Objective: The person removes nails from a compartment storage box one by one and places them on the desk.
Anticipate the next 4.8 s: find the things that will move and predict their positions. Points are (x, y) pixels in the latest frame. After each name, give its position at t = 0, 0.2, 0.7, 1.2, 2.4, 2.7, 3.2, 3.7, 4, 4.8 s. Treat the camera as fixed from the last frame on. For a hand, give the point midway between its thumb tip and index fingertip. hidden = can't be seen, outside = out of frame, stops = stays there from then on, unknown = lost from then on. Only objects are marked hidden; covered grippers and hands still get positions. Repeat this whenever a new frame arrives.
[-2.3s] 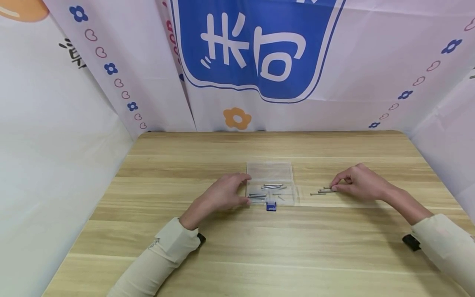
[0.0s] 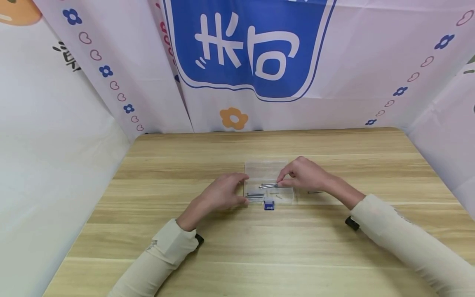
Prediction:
long silver nail: (271, 184) (271, 184) (271, 184) (272, 186) (277, 182) (285, 178) (302, 177) (317, 181) (324, 182) (329, 183)
right hand: (271, 184) (270, 185) (267, 187) (266, 187) (270, 183) (280, 180) (297, 180) (310, 184) (317, 185) (322, 185)

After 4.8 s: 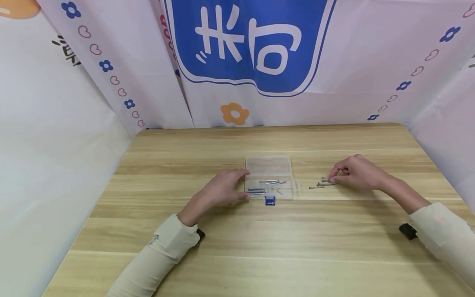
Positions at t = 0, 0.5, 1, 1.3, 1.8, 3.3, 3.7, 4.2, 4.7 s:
right hand: (323, 181) (325, 181) (325, 182) (320, 180) (309, 175) (270, 178) (265, 182) stops

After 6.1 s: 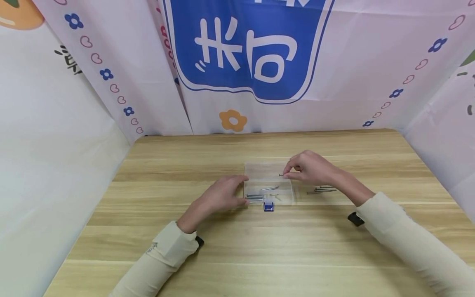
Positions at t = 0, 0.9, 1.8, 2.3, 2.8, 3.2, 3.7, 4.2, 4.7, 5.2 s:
long silver nail: (287, 175) (317, 184) (325, 195) stops
right hand: (277, 177) (307, 187) (314, 196) (313, 194) (301, 186) (289, 186) (275, 184) (265, 187) (263, 188) (262, 190)

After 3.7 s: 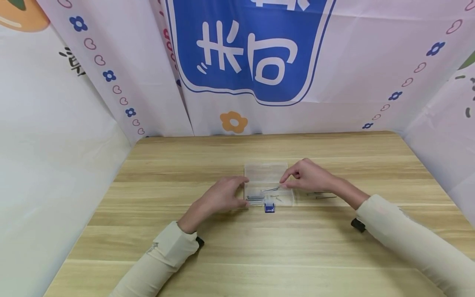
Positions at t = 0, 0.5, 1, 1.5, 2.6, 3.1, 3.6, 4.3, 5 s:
long silver nail: (270, 189) (270, 189) (270, 189) (269, 190) (269, 191) (268, 191) (270, 185) (288, 184) (311, 190)
right hand: (275, 185) (265, 188) (263, 189) (262, 191) (261, 191) (262, 191) (263, 187) (282, 186) (304, 191)

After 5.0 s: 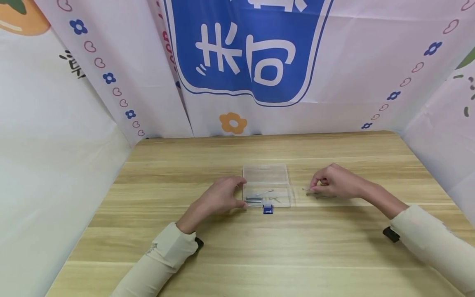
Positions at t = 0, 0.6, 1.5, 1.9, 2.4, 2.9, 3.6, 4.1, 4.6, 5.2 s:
long silver nail: (310, 190) (323, 191) hidden hidden hidden hidden hidden hidden hidden hidden
right hand: (304, 191) (316, 197) (305, 188) (290, 186) (276, 187) (265, 189) (259, 190) (260, 192) (260, 192) (266, 185)

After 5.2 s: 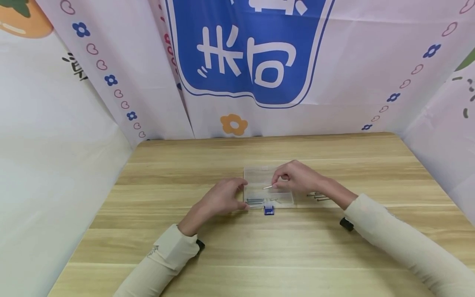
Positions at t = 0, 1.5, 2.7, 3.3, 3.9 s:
long silver nail: (271, 186) (312, 193) (325, 197) (324, 197) hidden
right hand: (267, 187) (308, 192) (326, 196) (313, 192) (290, 190)

